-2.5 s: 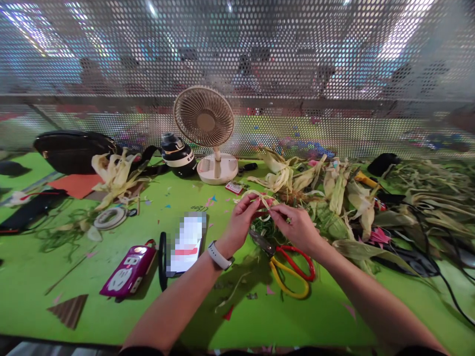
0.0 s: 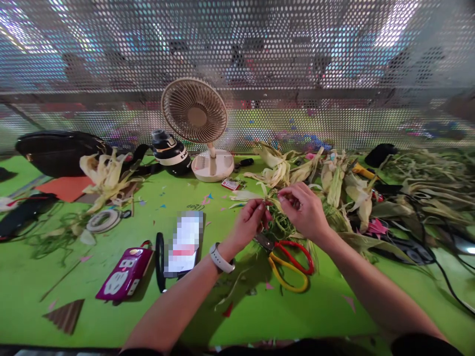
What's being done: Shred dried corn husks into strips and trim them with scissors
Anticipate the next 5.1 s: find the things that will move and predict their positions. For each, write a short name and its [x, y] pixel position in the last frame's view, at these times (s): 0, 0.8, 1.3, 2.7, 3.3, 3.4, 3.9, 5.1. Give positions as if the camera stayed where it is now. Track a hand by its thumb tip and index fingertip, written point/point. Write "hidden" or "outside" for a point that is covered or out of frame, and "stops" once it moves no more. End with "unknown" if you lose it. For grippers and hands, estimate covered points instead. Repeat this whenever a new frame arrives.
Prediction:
pale corn husk strip: [266, 202] [260, 195] [262, 199] [256, 199] [259, 199] [259, 199] [261, 201] [261, 205]
left hand: [269, 204]/[270, 205] [261, 200]/[263, 200] [262, 201]/[264, 207] [261, 198]/[263, 199] [266, 204]/[266, 205] [265, 204]/[264, 205] [267, 205]/[266, 202] [268, 212]/[269, 216]
right hand: [281, 198]/[278, 197] [261, 218]/[265, 218] [271, 205]/[267, 207] [251, 226]/[254, 228] [270, 205]/[269, 210] [270, 205]/[270, 209] [268, 206]/[268, 208] [272, 216]/[261, 212]

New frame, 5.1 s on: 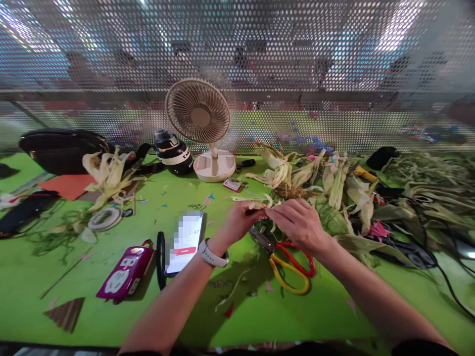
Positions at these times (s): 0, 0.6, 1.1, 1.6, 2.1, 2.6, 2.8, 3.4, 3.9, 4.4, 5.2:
pale corn husk strip: [263, 206] [271, 207] [274, 202] [266, 203] [272, 211] [276, 210] [275, 210] [273, 205] [269, 200] [269, 205] [269, 207]
left hand: [270, 213]/[271, 217] [273, 217]/[273, 215] [273, 211]/[273, 209] [266, 205]/[262, 202] [280, 225]/[277, 225] [279, 217]/[275, 212] [277, 214]/[274, 212] [274, 209]/[275, 211] [263, 198]/[260, 202] [267, 202]/[262, 204] [269, 206]/[263, 204]
right hand: [274, 217]/[263, 213] [272, 209]/[272, 211] [273, 205]/[275, 208] [275, 210]/[276, 214] [275, 214]/[276, 215] [278, 203]/[278, 204] [279, 204]/[278, 205] [276, 202]/[278, 205] [279, 210]/[277, 189] [275, 230]/[265, 212] [275, 208]/[273, 209]

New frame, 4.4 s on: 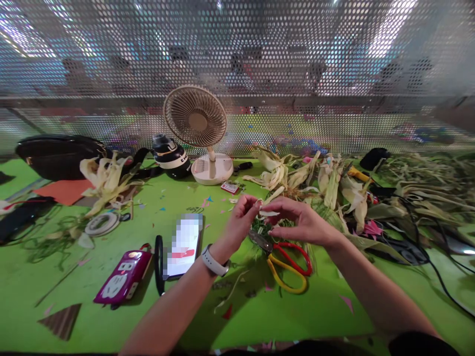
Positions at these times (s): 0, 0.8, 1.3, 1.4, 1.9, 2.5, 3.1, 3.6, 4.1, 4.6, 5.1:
pale corn husk strip: [266, 206] [265, 208] [266, 208] [266, 207] [268, 209] [270, 208] [273, 229] [267, 208] [269, 201] [262, 201] [266, 200]
left hand: [264, 203]/[258, 205] [265, 207]/[260, 205] [265, 209]/[262, 206] [265, 211]/[263, 208] [266, 213]/[265, 209] [267, 220]/[273, 216] [270, 230]/[274, 225] [264, 216]/[265, 216] [273, 214]/[270, 212] [254, 202]/[252, 213] [266, 204]/[267, 208]
right hand: [271, 230]/[261, 212] [271, 209]/[269, 209] [270, 213]/[273, 203] [271, 211]/[274, 201] [274, 213]/[271, 201] [275, 212]/[270, 206] [274, 204]/[274, 208] [295, 180]/[276, 197] [274, 197]/[272, 205] [276, 198]/[270, 198] [273, 200]/[266, 205]

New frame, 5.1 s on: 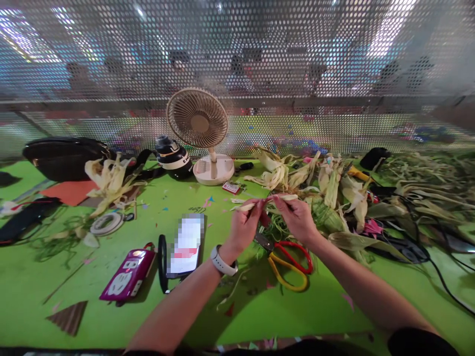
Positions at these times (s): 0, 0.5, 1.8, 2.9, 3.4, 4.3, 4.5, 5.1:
pale corn husk strip: [266, 200] [269, 204] [266, 201] [274, 208] [272, 206] [266, 201] [270, 199] [266, 208]
left hand: [267, 203]/[268, 207] [273, 213]/[273, 209] [262, 201]/[263, 208] [277, 221]/[276, 227] [278, 212]/[276, 217] [263, 203]/[270, 207] [269, 207]/[267, 199] [265, 210]/[259, 202]
right hand: [274, 200]/[267, 204] [274, 201]/[265, 197] [274, 199]/[266, 201] [266, 210]/[264, 208] [271, 202]/[267, 200] [273, 200]/[265, 205] [275, 201]/[265, 199] [286, 201]/[275, 193]

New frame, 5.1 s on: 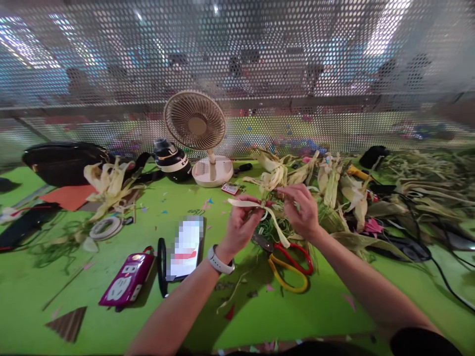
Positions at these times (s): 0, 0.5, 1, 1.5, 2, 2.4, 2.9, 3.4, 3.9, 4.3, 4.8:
pale corn husk strip: [264, 209] [271, 214] [272, 221] [263, 203] [269, 217] [265, 203] [265, 200] [259, 199] [264, 199] [270, 202] [263, 202]
left hand: [264, 211]/[257, 203] [269, 218]/[272, 210] [273, 219]/[274, 214] [266, 205]/[267, 204] [274, 218]/[272, 218] [249, 194]/[252, 192] [264, 205]/[267, 210] [261, 203]/[257, 198] [265, 205]/[262, 203] [270, 210]/[268, 206] [262, 204]/[258, 200]
right hand: [284, 202]/[273, 194] [271, 201]/[272, 204] [269, 201]/[273, 206] [270, 199]/[273, 215] [268, 203]/[276, 213] [275, 193]/[279, 205] [275, 195]/[279, 206] [272, 196]/[274, 203] [280, 196]/[277, 196] [280, 198]/[275, 198] [269, 207]/[265, 205]

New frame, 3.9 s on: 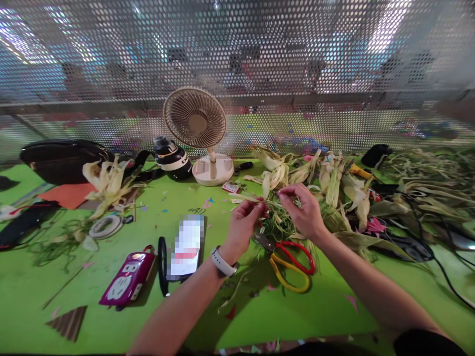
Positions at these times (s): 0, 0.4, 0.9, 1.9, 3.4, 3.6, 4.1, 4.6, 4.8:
left hand: [267, 204]/[264, 202] [272, 209]/[270, 205] [264, 203]/[260, 200] [265, 203]/[260, 197] [270, 207]/[268, 202] [269, 207]/[266, 202] [268, 206]/[265, 201] [263, 202]/[258, 198] [259, 199]/[253, 196]
right hand: [283, 196]/[279, 196] [282, 198]/[277, 197] [270, 207]/[267, 204] [272, 211]/[269, 209] [273, 203]/[275, 208] [275, 203]/[275, 205] [272, 203]/[274, 207] [273, 203]/[274, 197] [269, 213]/[272, 203]

